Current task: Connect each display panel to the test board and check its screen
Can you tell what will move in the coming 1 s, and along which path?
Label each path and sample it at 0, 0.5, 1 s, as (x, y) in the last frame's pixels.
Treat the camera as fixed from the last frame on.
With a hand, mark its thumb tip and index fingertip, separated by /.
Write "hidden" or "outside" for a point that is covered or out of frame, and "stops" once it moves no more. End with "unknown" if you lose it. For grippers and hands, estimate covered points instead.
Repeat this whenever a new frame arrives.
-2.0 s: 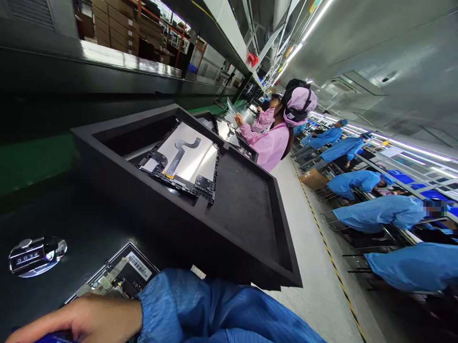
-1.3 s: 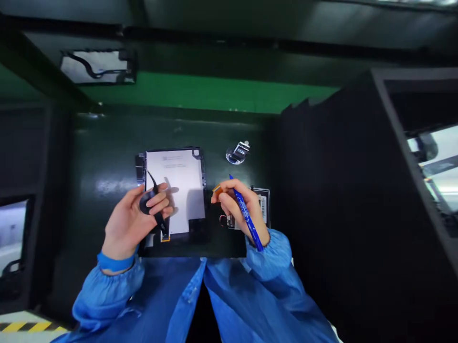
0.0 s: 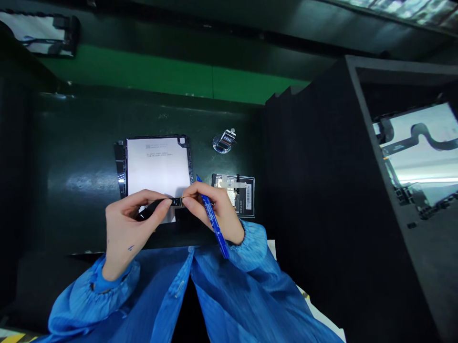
blue pen: (213, 218) (212, 227) (216, 258)
orange flex cable: (185, 201) (183, 210) (181, 185)
left hand: (168, 200)/(166, 202) (176, 207)/(177, 209) (125, 202)/(120, 194)
right hand: (182, 199)/(184, 205) (181, 210)/(183, 215) (183, 221)/(183, 224)

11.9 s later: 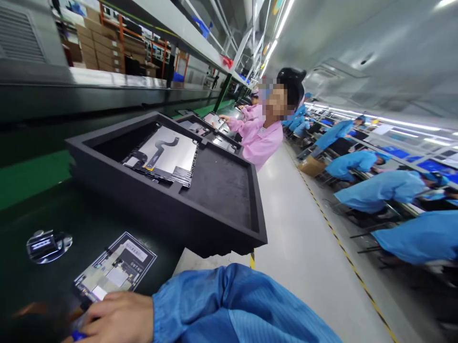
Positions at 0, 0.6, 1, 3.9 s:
blue pen: (79, 335) (78, 341) outside (83, 318)

